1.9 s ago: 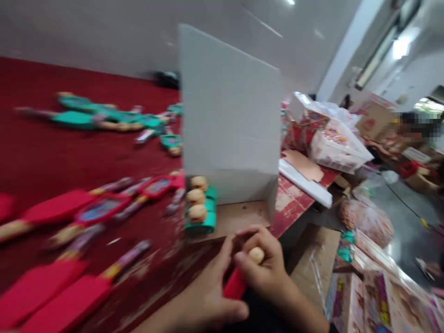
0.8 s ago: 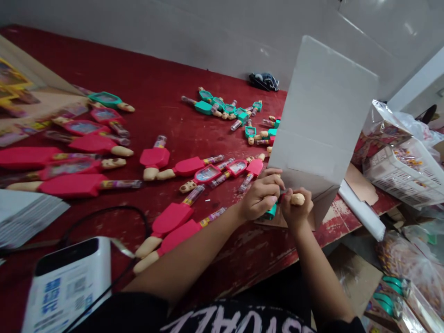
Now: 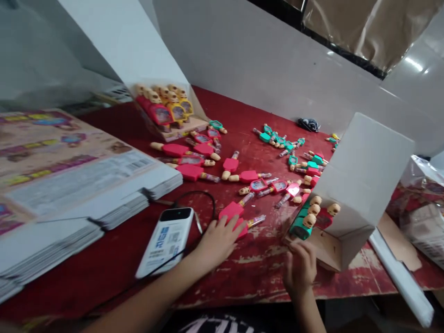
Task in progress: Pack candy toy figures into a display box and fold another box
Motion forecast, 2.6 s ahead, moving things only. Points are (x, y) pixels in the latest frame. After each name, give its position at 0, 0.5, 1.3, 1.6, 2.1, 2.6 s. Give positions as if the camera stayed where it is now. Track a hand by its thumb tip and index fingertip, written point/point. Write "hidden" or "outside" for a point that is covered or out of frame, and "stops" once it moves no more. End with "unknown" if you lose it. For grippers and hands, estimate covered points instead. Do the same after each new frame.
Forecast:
red candy toy figure: (241, 228) (265, 268) (362, 265) (334, 242) (330, 225) (333, 224)
red candy toy figure: (231, 213) (242, 221) (271, 243) (303, 263) (315, 254) (331, 250)
left hand: (232, 241)/(245, 223) (249, 237)/(254, 216) (280, 239)/(281, 237) (308, 273)/(306, 267) (319, 265)/(317, 258) (339, 251)/(339, 251)
right hand: (289, 253)/(290, 247) (244, 321)/(250, 263) (377, 255)/(377, 264) (342, 236)/(343, 247) (324, 217)/(328, 218) (365, 258)/(369, 255)

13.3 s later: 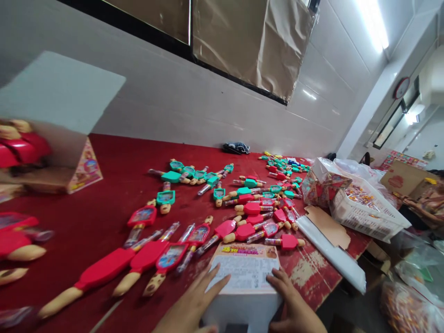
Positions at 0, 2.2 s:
empty white display box: (244, 282) (246, 221)
brown cardboard insert: (327, 227) (322, 220)
left hand: (206, 332)/(227, 279) (246, 298)/(248, 279)
right hand: (274, 323)/(269, 278) (325, 229)/(329, 229)

